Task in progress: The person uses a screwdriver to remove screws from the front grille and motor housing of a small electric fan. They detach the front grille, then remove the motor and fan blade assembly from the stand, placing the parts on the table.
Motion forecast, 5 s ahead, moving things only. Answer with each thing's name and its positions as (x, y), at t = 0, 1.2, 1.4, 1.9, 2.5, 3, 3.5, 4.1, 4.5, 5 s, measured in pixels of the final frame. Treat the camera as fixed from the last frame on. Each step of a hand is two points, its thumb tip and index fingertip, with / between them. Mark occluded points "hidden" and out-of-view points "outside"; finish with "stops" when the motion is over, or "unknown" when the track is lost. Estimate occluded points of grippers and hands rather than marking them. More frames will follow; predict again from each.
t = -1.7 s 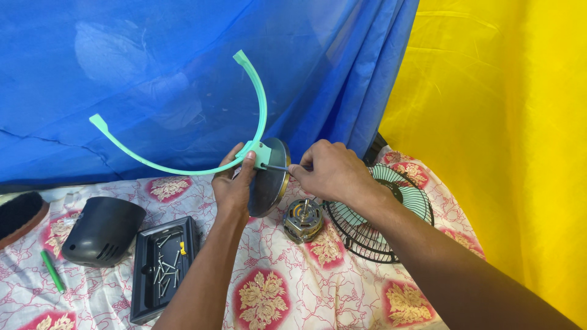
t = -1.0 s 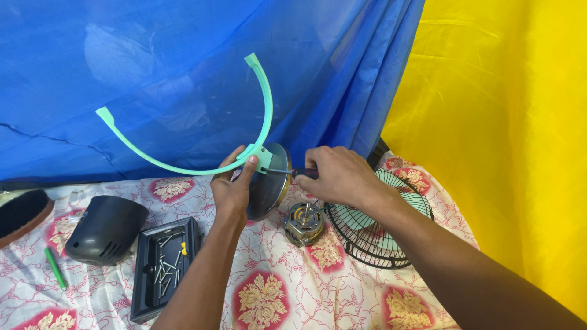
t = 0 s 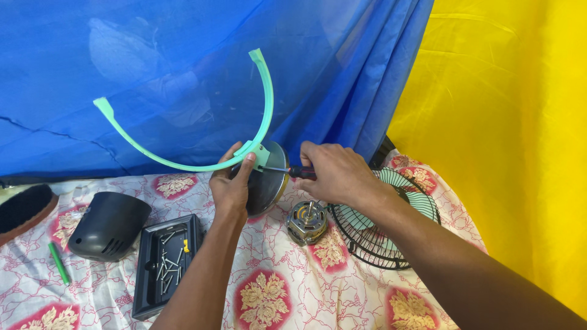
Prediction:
fan stand with mint green U-shaped bracket and round base: (258, 156) (260, 158) (259, 157) (255, 158) (254, 157) (254, 156) (250, 155) (247, 158) stops
screwdriver with black and red handle: (294, 171) (295, 172) (295, 173) (292, 175) (288, 172) (283, 174) stops
left hand: (253, 156)/(240, 144) (254, 157)/(243, 144) (253, 156)/(242, 144) (249, 157)/(238, 145) (248, 156)/(237, 144) (248, 156)/(237, 141) (243, 155)/(234, 142) (239, 157)/(230, 144) (234, 154)/(229, 148) (234, 156)/(228, 149)
right hand: (298, 181)/(310, 167) (299, 175)/(316, 174) (298, 185)/(314, 167) (294, 189)/(312, 171) (286, 179)/(317, 180) (285, 182)/(314, 185) (285, 177)/(310, 187) (286, 186)/(306, 181) (284, 185)/(302, 179) (285, 178)/(307, 186)

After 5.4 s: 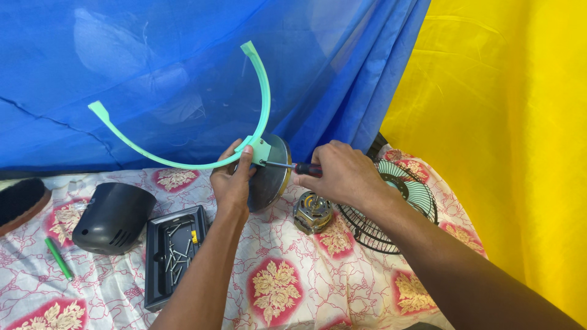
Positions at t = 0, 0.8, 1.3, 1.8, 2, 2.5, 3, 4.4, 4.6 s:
right hand: (298, 183)/(322, 175) (299, 183)/(322, 178) (301, 181)/(323, 171) (298, 183)/(319, 171) (298, 170)/(317, 177) (293, 174)/(323, 189) (293, 177)/(324, 182) (297, 177)/(318, 174) (295, 184)/(318, 173)

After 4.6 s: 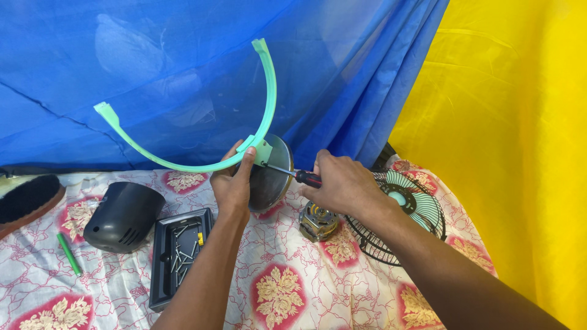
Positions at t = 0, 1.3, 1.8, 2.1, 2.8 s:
right hand: (299, 190)/(322, 181) (302, 175)/(324, 186) (300, 182)/(327, 193) (302, 189)/(324, 183) (317, 194)/(326, 171)

